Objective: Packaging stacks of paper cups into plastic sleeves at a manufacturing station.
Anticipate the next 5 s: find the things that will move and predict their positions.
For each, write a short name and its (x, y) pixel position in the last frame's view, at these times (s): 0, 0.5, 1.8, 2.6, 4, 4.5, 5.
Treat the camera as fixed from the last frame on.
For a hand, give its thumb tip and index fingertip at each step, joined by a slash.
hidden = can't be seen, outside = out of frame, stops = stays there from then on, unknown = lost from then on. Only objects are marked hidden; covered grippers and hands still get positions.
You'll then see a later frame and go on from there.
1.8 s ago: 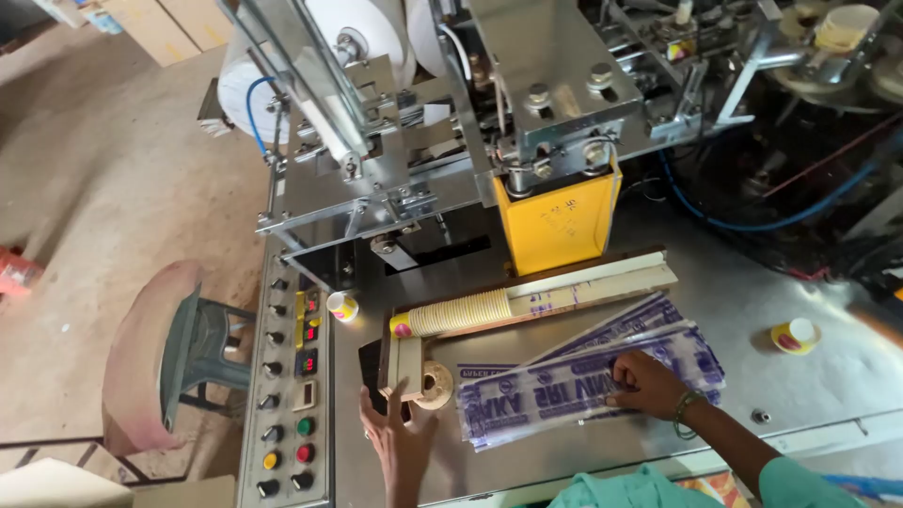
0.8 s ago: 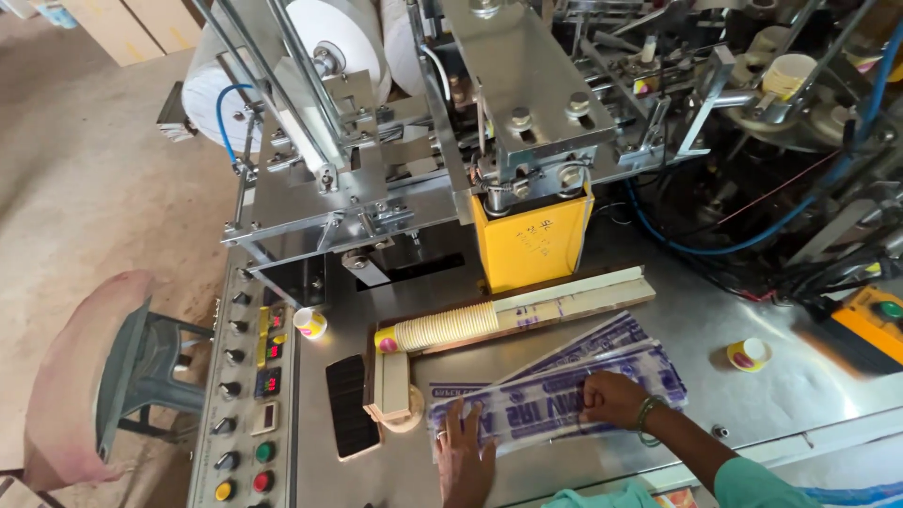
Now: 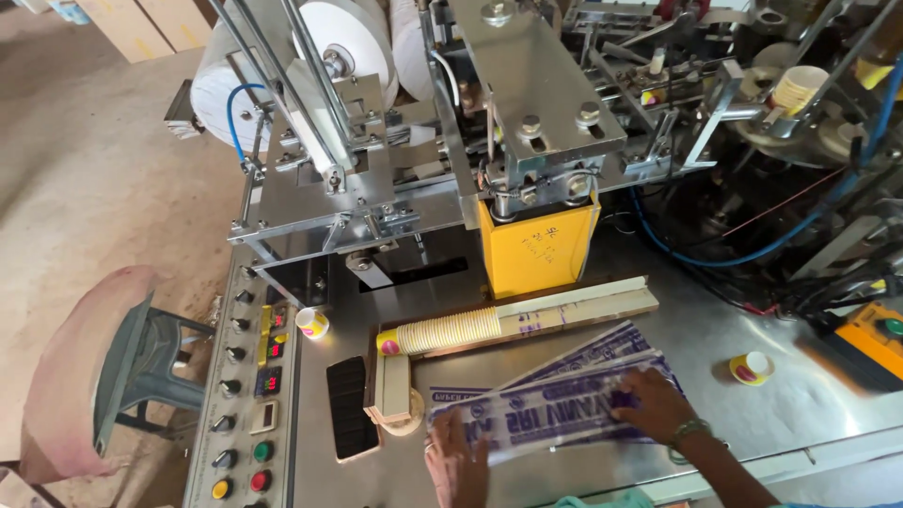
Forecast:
clear plastic sleeve with purple print: (547, 409) (543, 414) (536, 412) (549, 409) (540, 421) (570, 405) (558, 477)
left hand: (488, 438)/(459, 406) (472, 438)/(448, 432) (471, 434)/(432, 419) (458, 431)/(453, 426) (398, 424)/(402, 422) (459, 429)/(457, 450) (552, 447)/(534, 454)
right hand: (616, 415)/(626, 390) (616, 420)/(634, 415) (602, 388)/(609, 382) (646, 397)/(638, 370) (677, 385)/(664, 379) (703, 353)/(699, 346) (555, 435)/(561, 424)

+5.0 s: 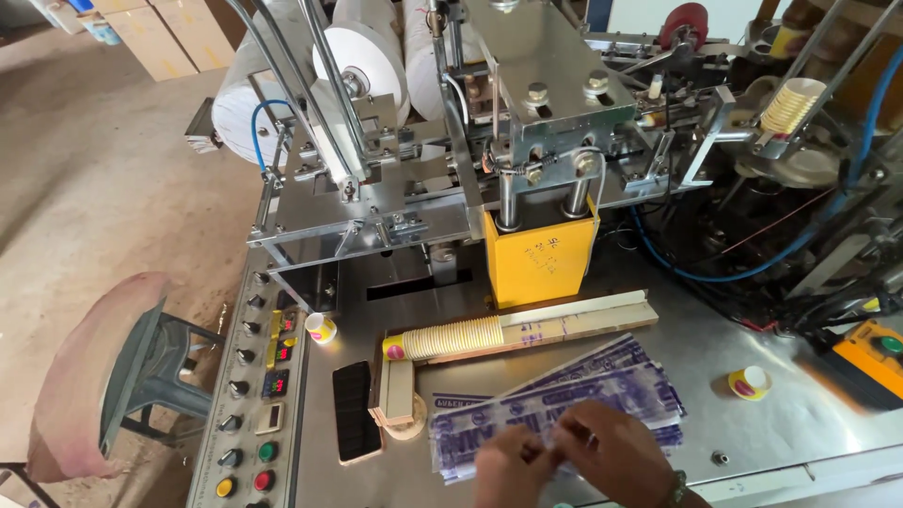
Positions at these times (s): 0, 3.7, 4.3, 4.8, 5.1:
clear plastic sleeve with purple print: (562, 477) hidden (545, 377) (551, 381) (555, 381)
long stack of yellow paper cups: (444, 339) (465, 330) stops
right hand: (560, 435)/(566, 425) (547, 324)/(540, 327) (550, 322)/(551, 314) stops

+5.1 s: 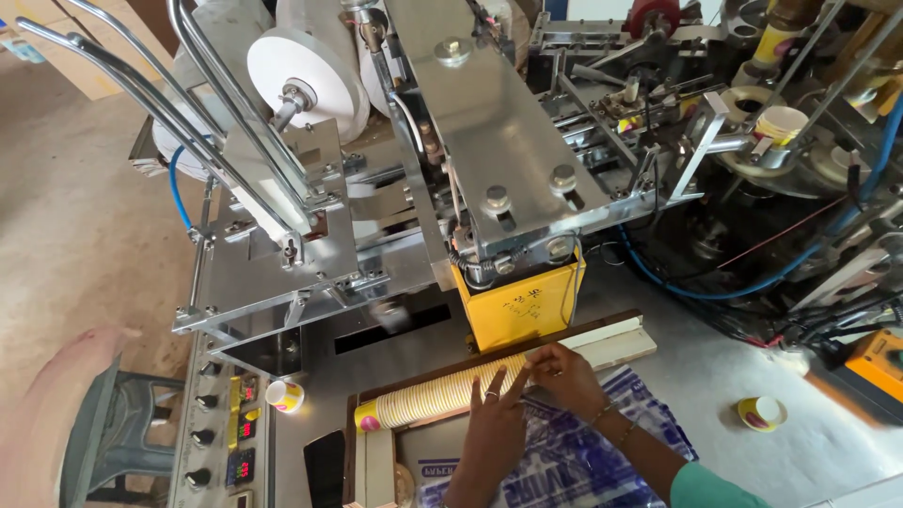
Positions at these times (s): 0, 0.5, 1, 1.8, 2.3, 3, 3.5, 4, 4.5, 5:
clear plastic sleeve with purple print: (543, 452) (507, 450) (424, 486) outside (421, 472) outside outside (517, 501) (488, 493) (523, 490)
long stack of yellow paper cups: (443, 395) (434, 398) (464, 419) outside outside outside outside outside (483, 491) (516, 496)
yellow paper cup with pink logo: (528, 367) (561, 358) (573, 372) stops
left hand: (524, 419)/(518, 425) (468, 427)/(472, 436) (396, 438)/(401, 444) (412, 435)/(427, 434) (438, 470)/(455, 463) outside outside/(495, 502) outside outside outside/(538, 469)
right hand: (532, 372)/(537, 361) (569, 360)/(575, 351) (523, 420)/(537, 411) outside/(436, 447) outside/(474, 449) (577, 506)/(556, 479) outside (561, 473)/(556, 449) outside outside/(572, 491)

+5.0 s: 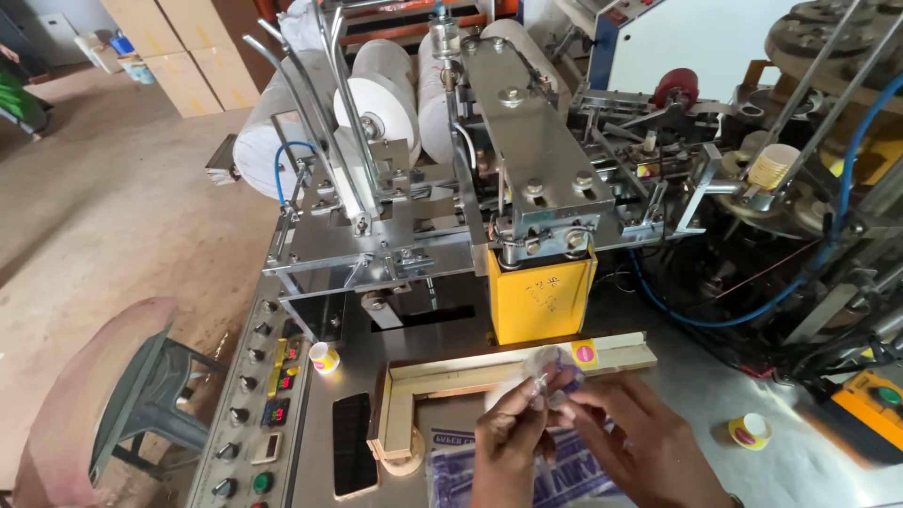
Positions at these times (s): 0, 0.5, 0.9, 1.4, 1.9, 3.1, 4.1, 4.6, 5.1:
clear plastic sleeve with purple print: (539, 384) (544, 395) (547, 377) (569, 440) (575, 441) (558, 418) (549, 421) (468, 443) outside
long stack of yellow paper cups: (533, 387) (537, 400) (544, 375) (569, 444) (575, 445) (557, 421) (549, 421) (468, 443) outside
yellow paper cup with pink logo: (584, 353) (584, 353) (584, 353) (584, 353) (584, 353) (584, 353) (584, 353) (581, 365) (428, 380)
left hand: (540, 403)/(551, 371) (525, 409)/(528, 375) (574, 435)/(586, 416) (553, 428)/(556, 417) (564, 423)/(570, 391) (550, 421)/(552, 414) (568, 465)/(524, 390) outside/(452, 490) outside
right hand: (574, 422)/(575, 385) (593, 410)/(596, 394) (600, 424)/(594, 400) (578, 407)/(572, 404) (580, 396)/(570, 395) (569, 422)/(573, 418) (598, 403)/(597, 417) (579, 358)/(599, 335) (429, 375)/(437, 360)

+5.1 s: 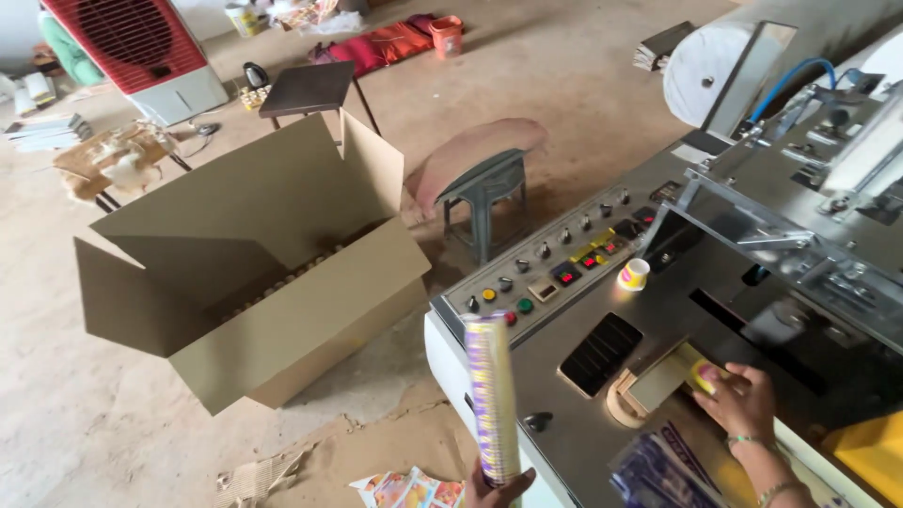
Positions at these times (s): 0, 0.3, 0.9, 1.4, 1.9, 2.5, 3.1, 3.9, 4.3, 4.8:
clear plastic sleeve with purple print: (492, 399) (321, 286) hidden hidden hidden hidden hidden hidden hidden hidden
long stack of yellow paper cups: (492, 399) (321, 286) hidden hidden hidden hidden hidden hidden hidden hidden
yellow paper cup with pink logo: (703, 375) (681, 362) stops
left hand: (527, 473)/(505, 448) (331, 310)/(347, 308) outside outside/(696, 505) outside/(695, 497) outside outside/(652, 503) outside outside outside
right hand: (712, 375)/(729, 370) (725, 414)/(753, 400) outside outside outside outside outside outside outside outside

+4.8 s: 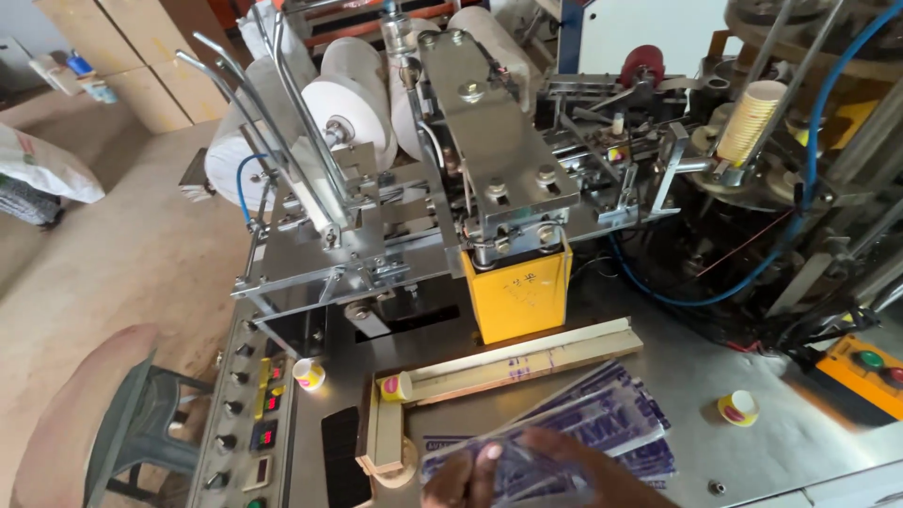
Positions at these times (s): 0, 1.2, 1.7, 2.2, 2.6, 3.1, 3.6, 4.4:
clear plastic sleeve with purple print: (525, 468) (571, 442) (552, 489) (564, 499) (559, 492) (559, 497) (567, 498) (567, 502)
left hand: (488, 451)/(482, 469) (476, 464)/(479, 480) (534, 483)/(523, 506) (547, 500)/(545, 490) (543, 476)/(524, 497) (547, 468)/(525, 491) (552, 474)/(537, 504) (557, 475)/(554, 487)
right hand: (552, 490)/(542, 432) (669, 400)/(671, 383) (547, 461)/(532, 433) (546, 472)/(526, 421) (551, 452)/(549, 430) (552, 464)/(555, 450) (560, 459)/(555, 440) (563, 467)/(552, 439)

